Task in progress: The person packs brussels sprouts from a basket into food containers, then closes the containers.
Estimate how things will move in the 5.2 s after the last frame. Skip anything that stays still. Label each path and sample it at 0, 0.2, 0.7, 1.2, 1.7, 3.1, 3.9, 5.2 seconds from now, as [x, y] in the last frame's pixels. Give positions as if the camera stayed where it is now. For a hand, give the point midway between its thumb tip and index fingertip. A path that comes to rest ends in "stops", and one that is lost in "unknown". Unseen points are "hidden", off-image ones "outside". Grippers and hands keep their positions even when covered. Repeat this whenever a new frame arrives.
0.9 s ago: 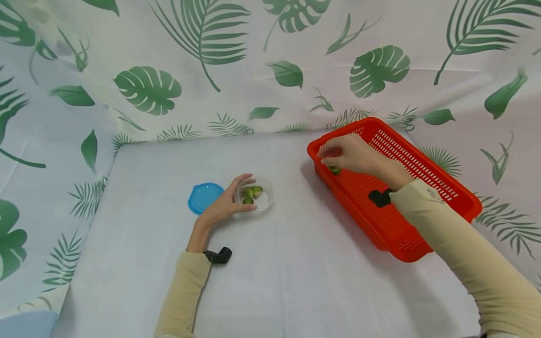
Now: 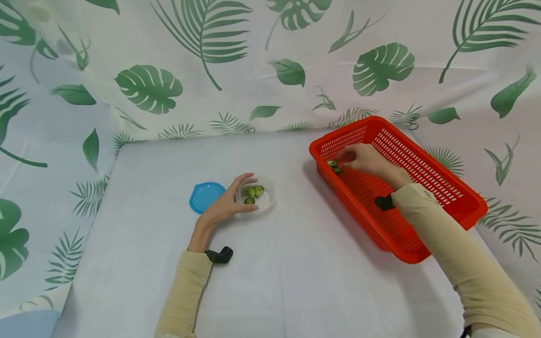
dark green brussels sprout: [337, 170] [337, 170] [339, 170] [344, 166] [347, 161] [312, 157] [277, 174] hidden
right hand: [348, 163] [347, 166] [346, 169] [352, 166] [354, 162] [320, 156] [285, 175] [264, 204]

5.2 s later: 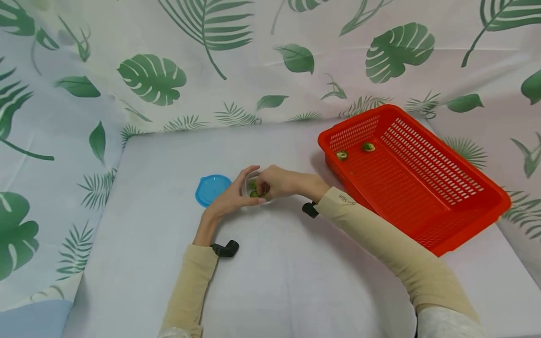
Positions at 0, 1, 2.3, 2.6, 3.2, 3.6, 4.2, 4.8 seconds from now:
right hand: [271, 199] [272, 200] [289, 176] [301, 166] [335, 148] [349, 146] [355, 148] [352, 153]

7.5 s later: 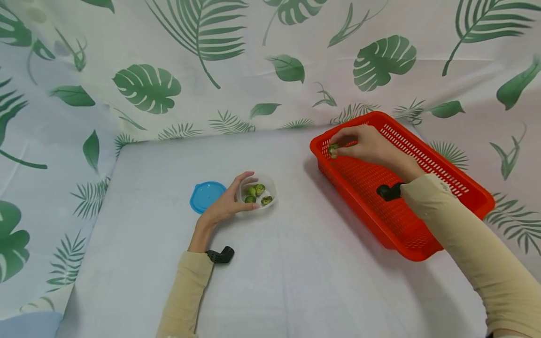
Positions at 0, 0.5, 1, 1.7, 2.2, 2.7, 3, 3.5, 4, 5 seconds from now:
brussels sprout with pale stem: [333, 150] [321, 151] [308, 152] [285, 161] [275, 171] [265, 183] [260, 191] [257, 198] hidden hidden
right hand: [340, 149] [328, 150] [315, 153] [292, 162] [282, 172] [273, 184] [269, 191] [265, 200] [264, 205] [270, 197]

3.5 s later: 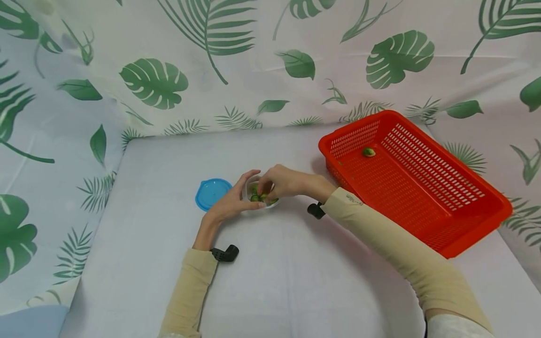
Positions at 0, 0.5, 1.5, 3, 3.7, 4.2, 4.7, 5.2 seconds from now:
right hand: [272, 199] [271, 204] [277, 197] [347, 155] [348, 160] [346, 163] [348, 163] [350, 159]

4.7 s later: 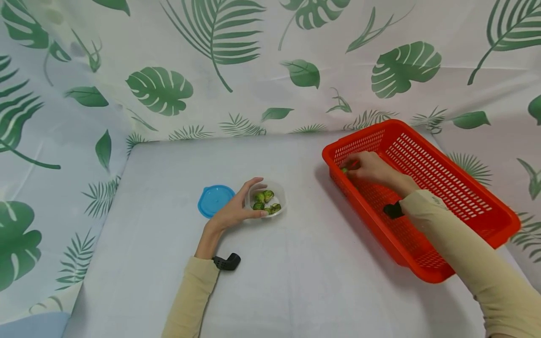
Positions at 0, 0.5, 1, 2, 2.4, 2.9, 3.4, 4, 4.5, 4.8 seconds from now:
light green brussels sprout: [345, 170] [347, 169] [349, 162] [332, 156] [314, 161] [294, 169] [281, 179] [271, 191] [268, 197] [267, 199]
right hand: [352, 171] [354, 167] [358, 161] [341, 154] [322, 161] [303, 169] [289, 179] [280, 191] [275, 198] [274, 201]

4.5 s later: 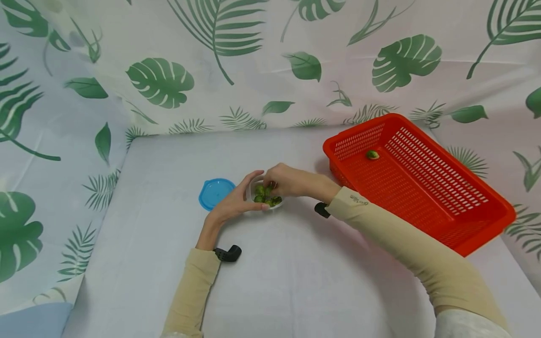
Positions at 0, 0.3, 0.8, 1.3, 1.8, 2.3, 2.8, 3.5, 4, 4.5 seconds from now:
right hand: [276, 192] [275, 194] [276, 196] [276, 197] [277, 191] [291, 180] [322, 163] [360, 170] [362, 177] [357, 172]

